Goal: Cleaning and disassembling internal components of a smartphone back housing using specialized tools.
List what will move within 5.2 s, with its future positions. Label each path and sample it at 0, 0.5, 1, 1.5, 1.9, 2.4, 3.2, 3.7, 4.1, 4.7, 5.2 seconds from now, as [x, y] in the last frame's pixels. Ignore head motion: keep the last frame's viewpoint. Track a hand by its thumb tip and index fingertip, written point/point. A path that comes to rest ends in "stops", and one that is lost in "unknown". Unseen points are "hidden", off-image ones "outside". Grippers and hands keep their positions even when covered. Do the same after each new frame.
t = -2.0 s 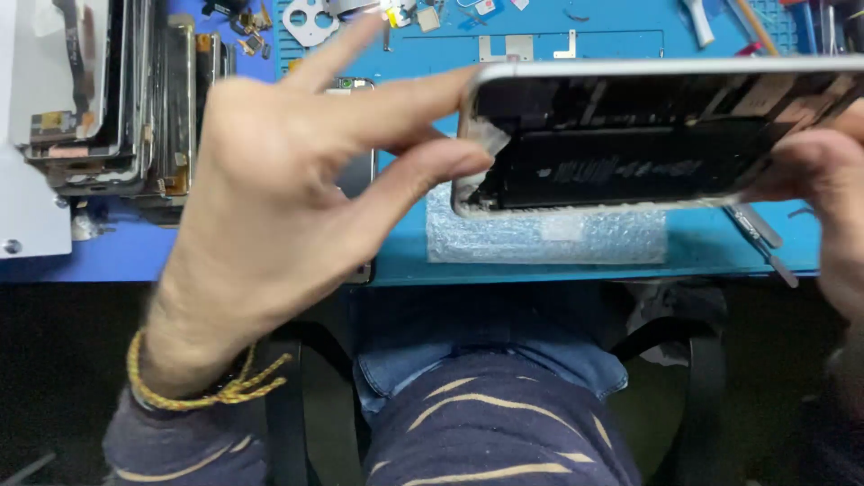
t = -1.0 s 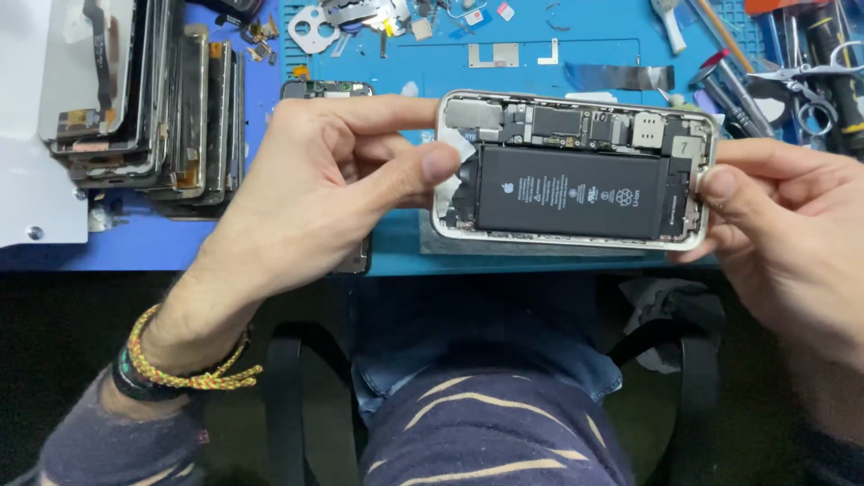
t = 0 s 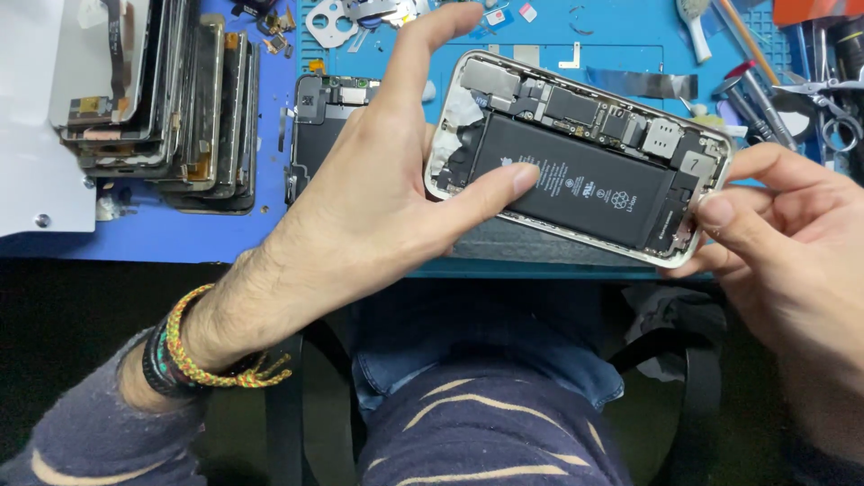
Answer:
white smartphone housing: [578, 159] [603, 145] [505, 177] [511, 175] [549, 209] [538, 171] [510, 140] [508, 144] [508, 139] [538, 142] [553, 137]
short toothbrush with yellow-green bristles: hidden [705, 103] [705, 103] [705, 103] [705, 103] [705, 103] [705, 103] [705, 103] [703, 84] [768, 108] [659, 162]
left hand: [520, 181]/[477, 23] [524, 179]/outside [441, 189]/[534, 80] [484, 170]/[507, 64] [669, 241]/[561, 60] [524, 123]/[574, 119] [424, 32]/[573, 55] [437, 19]/[557, 57] [460, 9]/[545, 53] [470, 64]/[606, 121] [511, 75]/[603, 113]
right hand: [714, 195]/[707, 186] [693, 245]/[721, 245] [609, 273]/[621, 242] [606, 303]/[591, 251] [569, 318]/[570, 297] [581, 312]/[585, 264] [731, 188]/[731, 180] [827, 137]/[863, 103] [754, 96]/[745, 58] [769, 129]/[746, 125] [683, 157]/[707, 143]

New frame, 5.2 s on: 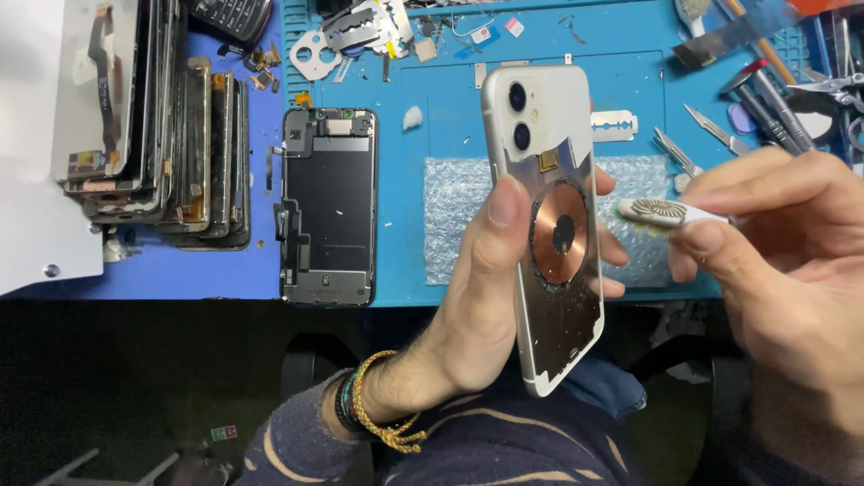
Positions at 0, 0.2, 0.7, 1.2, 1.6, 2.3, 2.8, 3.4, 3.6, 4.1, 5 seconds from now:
white smartphone housing: [549, 229] [551, 231] [553, 227] [554, 231] [554, 231] [551, 231] [545, 219] [553, 226] [546, 224] [555, 246] [549, 240]
short toothbrush with yellow-green bristles: [671, 213] [651, 218] [618, 196] [606, 195] [603, 243] [598, 230] [623, 248] [601, 225] [636, 235] [611, 178] [606, 219]
left hand: [496, 199]/[607, 183] [504, 206]/[586, 174] [509, 216]/[589, 209] [502, 212]/[602, 181] [475, 175]/[606, 197] [481, 187]/[607, 194] [483, 189]/[583, 177] [478, 177]/[604, 188] [470, 136]/[600, 169] [496, 149]/[614, 222] [490, 149]/[616, 211]
right hand: [696, 221]/[722, 207] [678, 220]/[693, 214] [641, 224]/[660, 228] [642, 222]/[676, 218] [645, 240]/[668, 223] [635, 243]/[661, 232] [666, 255]/[682, 244] [674, 223]/[683, 218] [693, 225]/[695, 207] [652, 192]/[632, 181] [645, 210]/[623, 200]

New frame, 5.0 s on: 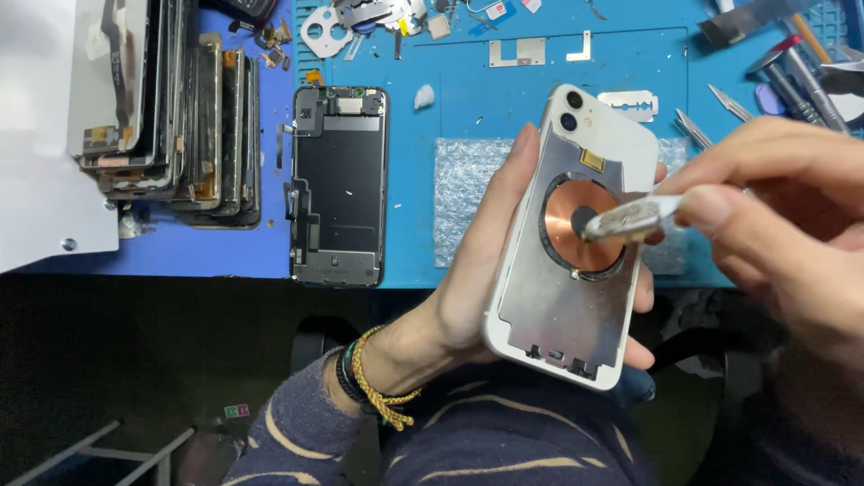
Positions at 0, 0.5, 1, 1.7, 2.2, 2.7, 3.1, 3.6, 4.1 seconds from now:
white smartphone housing: [575, 236] [579, 238] [581, 241] [581, 234] [570, 218] [565, 217] [567, 224] [563, 228] [562, 211]
short toothbrush with yellow-green bristles: [635, 216] [616, 210] [601, 234] [615, 220] [629, 236] [621, 242] [682, 202] [711, 178] [644, 177]
left hand: [517, 137]/[649, 208] [522, 138]/[644, 222] [524, 144]/[643, 232] [518, 145]/[644, 221] [496, 133]/[621, 142] [483, 135]/[623, 128] [480, 149]/[621, 164] [482, 142]/[621, 165] [466, 130]/[608, 160]
right hand: [682, 208]/[658, 196] [661, 204]/[644, 194] [651, 212]/[637, 204] [662, 212]/[647, 197] [694, 218]/[683, 206] [709, 203]/[695, 185] [743, 184]/[735, 167] [765, 180]/[756, 164] [691, 244]/[707, 228]

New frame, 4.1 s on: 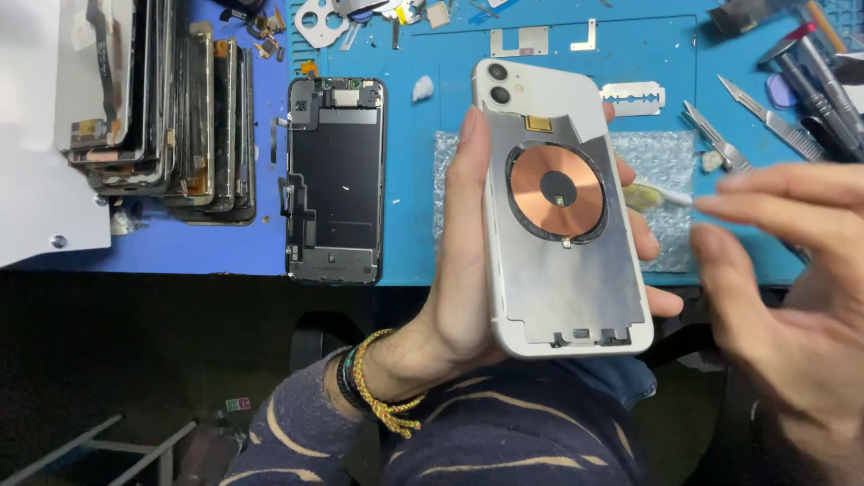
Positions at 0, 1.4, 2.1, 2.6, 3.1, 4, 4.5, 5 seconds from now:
white smartphone housing: [559, 208] [533, 237] [563, 248] [542, 212] [549, 216] [551, 202] [558, 200] [586, 202]
flat metal pry tool: hidden hidden hidden [799, 240] [799, 240] [765, 189] hidden hidden
left hand: [460, 124]/[606, 155] [575, 366]/[461, 112] [512, 339]/[458, 129] [539, 306]/[553, 140] [553, 291]/[548, 159] [554, 276]/[556, 159] [565, 272]/[559, 147] [583, 264]/[585, 156]
right hand: [690, 240]/[707, 223] [610, 343]/[659, 176] [617, 315]/[668, 185] [737, 284]/[763, 207] [770, 218]/[790, 185] [816, 228]/[838, 191] unknown

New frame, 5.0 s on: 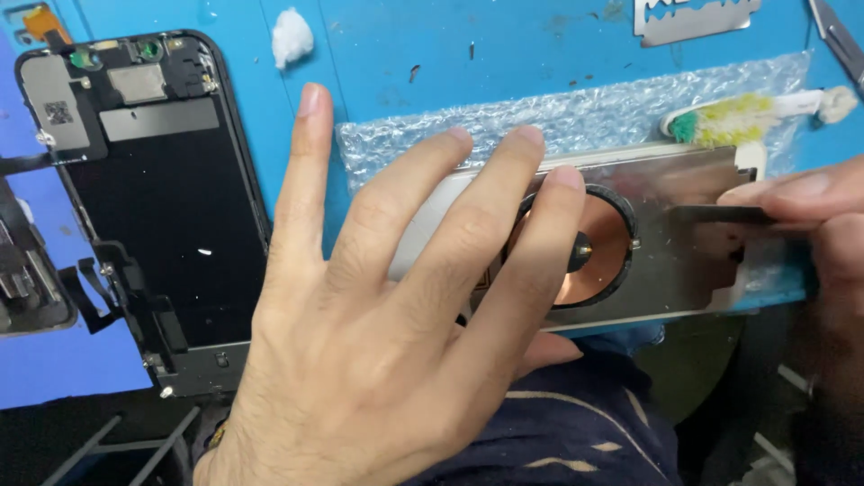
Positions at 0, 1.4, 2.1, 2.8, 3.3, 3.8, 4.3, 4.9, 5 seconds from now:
white smartphone housing: [574, 248] [570, 240] [581, 241] [565, 246] [555, 249] [553, 261] [541, 261] stops
flat metal pry tool: hidden [769, 210] [748, 204] [732, 245] [710, 273] [742, 213] [750, 224] [725, 259] [728, 252]
left hand: [576, 341]/[569, 174] [578, 323]/[564, 163] [570, 350]/[589, 170] [566, 286]/[618, 210] [575, 292]/[618, 189] [562, 273]/[573, 167] [563, 283]/[544, 186] [551, 280]/[541, 191] [561, 283]/[534, 190]

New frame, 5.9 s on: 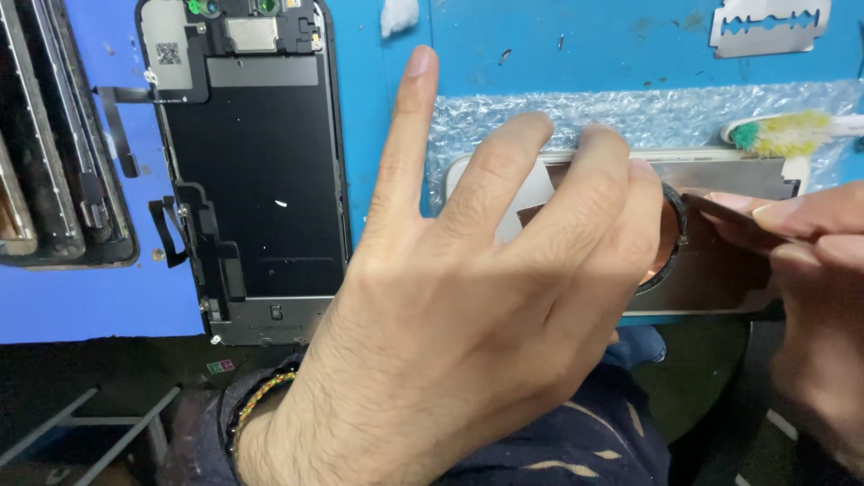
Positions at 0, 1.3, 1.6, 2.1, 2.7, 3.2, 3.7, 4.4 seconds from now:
white smartphone housing: [626, 235] [614, 227] [616, 231] [610, 230] [612, 224] [612, 221] [620, 224] [625, 227]
flat metal pry tool: [797, 242] [755, 256] [751, 249] [738, 251] [745, 245] [728, 265] [701, 260] [760, 248]
left hand: [622, 256]/[639, 174] [639, 279]/[655, 177] [614, 395]/[681, 178] [631, 291]/[662, 190] [621, 410]/[671, 188] [634, 271]/[657, 180] [643, 341]/[672, 181] [700, 479]/[649, 200]
right hand: [786, 232]/[769, 222] [732, 288]/[788, 250] [733, 268]/[780, 257] [727, 258]/[774, 260] [737, 264]/[782, 251] [728, 295]/[755, 265] [747, 322]/[738, 262] [752, 263]/[796, 258]

